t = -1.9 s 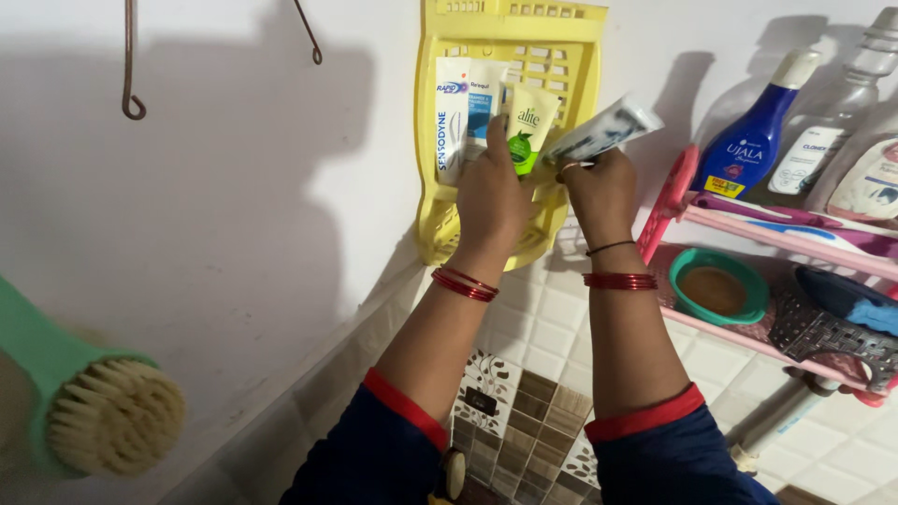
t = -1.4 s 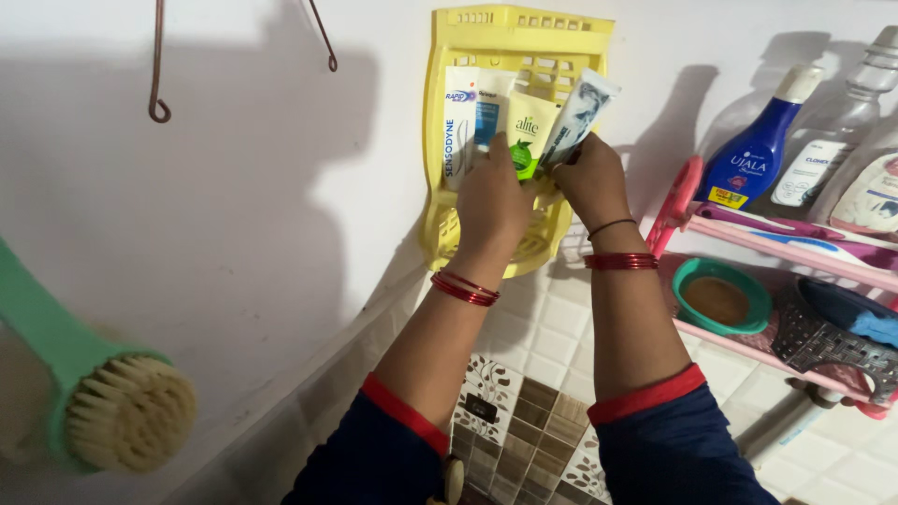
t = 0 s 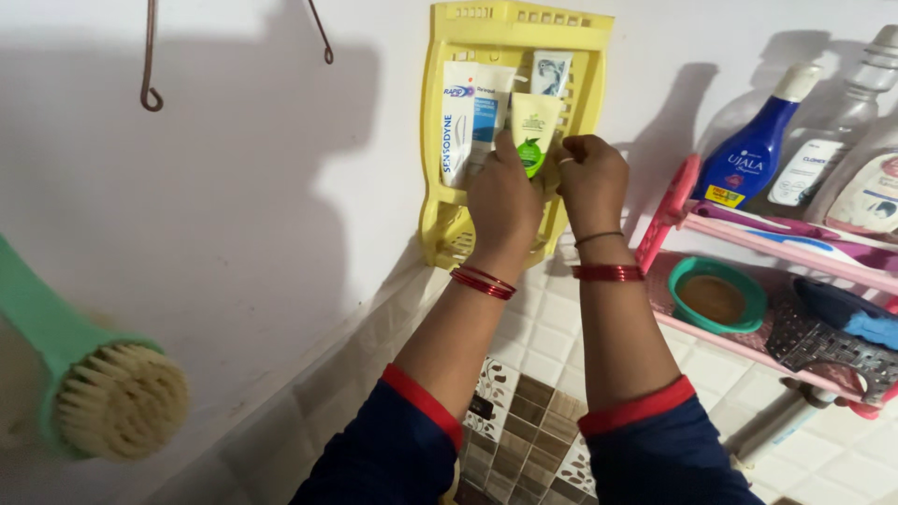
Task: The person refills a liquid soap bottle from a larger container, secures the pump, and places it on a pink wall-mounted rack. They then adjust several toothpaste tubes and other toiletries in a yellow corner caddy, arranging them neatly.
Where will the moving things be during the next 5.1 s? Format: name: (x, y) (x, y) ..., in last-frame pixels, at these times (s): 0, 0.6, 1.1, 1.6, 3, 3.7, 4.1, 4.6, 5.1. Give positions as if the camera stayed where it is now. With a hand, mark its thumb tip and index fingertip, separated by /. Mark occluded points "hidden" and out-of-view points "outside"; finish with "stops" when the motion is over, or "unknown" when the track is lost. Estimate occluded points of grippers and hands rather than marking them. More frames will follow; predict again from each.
white and grey toothpaste tube: (550, 79) (557, 81) (557, 81) (557, 81) (557, 81) (557, 81) (558, 104) (555, 114) (553, 100)
left hand: (528, 168)/(505, 139) (537, 174)/(516, 156) (541, 179)/(521, 154) (533, 188)/(522, 162) (481, 191)/(473, 196) (494, 194)/(473, 197) (496, 198)/(479, 203) (497, 200)/(482, 199) (535, 194)/(520, 203)
right hand: (562, 155)/(565, 145) (544, 168)/(551, 161) (548, 168)/(550, 158) (546, 178)/(555, 162) (552, 183)/(561, 168) (537, 182)/(548, 171) (532, 185)/(545, 175) (566, 167)/(571, 160) (548, 160)/(559, 147)

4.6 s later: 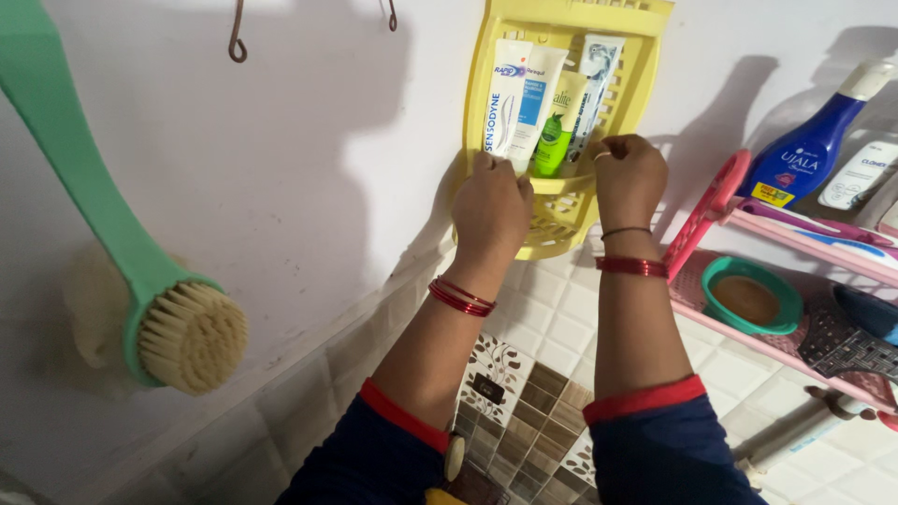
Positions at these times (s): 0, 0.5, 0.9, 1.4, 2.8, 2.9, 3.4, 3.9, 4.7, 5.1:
white and grey toothpaste tube: (592, 93) (591, 78) (593, 81) (632, 100) (550, 83) (553, 84) (577, 85) (569, 81) (609, 87) (599, 88)
green Alite tube: (560, 123) (559, 113) (556, 114) (556, 115) (573, 115) (580, 116) (589, 111) (583, 110) (564, 123) (564, 123)
left hand: (525, 178)/(510, 177) (564, 174)/(547, 183) (567, 180)/(554, 185) (563, 182)/(557, 192) (545, 154)/(520, 147) (547, 153)/(522, 148) (571, 154)/(540, 149) (569, 151)/(539, 145) (577, 161)/(563, 163) (570, 168)/(562, 168)
right hand: (597, 150)/(602, 143) (578, 142)/(591, 129) (583, 137)/(594, 135) (597, 142)/(607, 155) (571, 141)/(579, 125) (576, 140)/(586, 129) (578, 146)/(586, 125) (592, 137)/(597, 124) (581, 138)/(582, 136) (579, 144)/(596, 125)

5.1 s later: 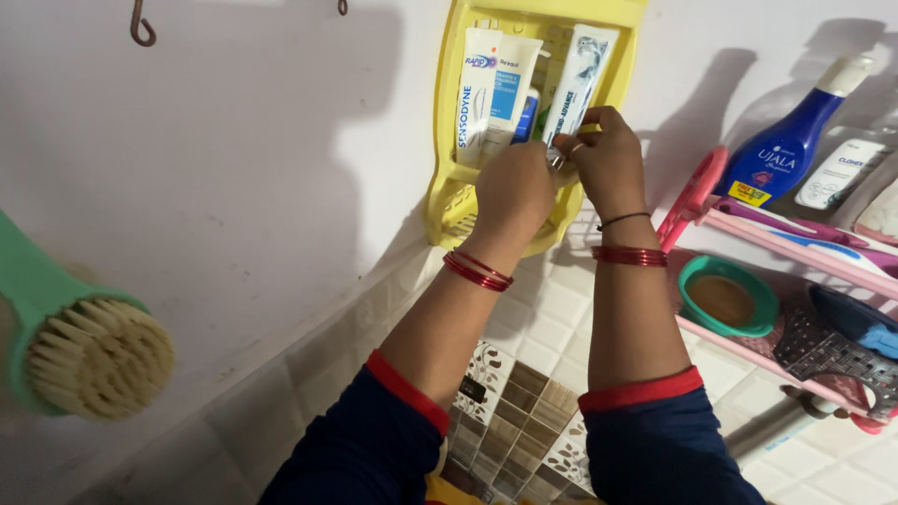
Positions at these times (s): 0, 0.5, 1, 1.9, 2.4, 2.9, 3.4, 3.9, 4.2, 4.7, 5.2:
white and grey toothpaste tube: (578, 86) (574, 93) (571, 91) (568, 115) stops
left hand: (550, 167)/(543, 167) (545, 183)/(532, 186) (539, 183)/(531, 187) (498, 164)/(499, 174) (479, 159)/(476, 158) (475, 162)/(474, 158) (502, 195)/(505, 196) (521, 203)/(522, 180) (523, 212)/(522, 181) (511, 211)/(514, 186) (479, 197)/(475, 169)
right hand: (560, 142)/(577, 124) (554, 158)/(574, 138) (547, 158)/(573, 139) (519, 152)/(521, 141) (508, 146)/(514, 149) (513, 149)/(515, 145) (539, 192)/(537, 180) (532, 218)/(531, 182) (532, 227)/(533, 181) (534, 213)/(526, 181) (491, 201)/(485, 156)

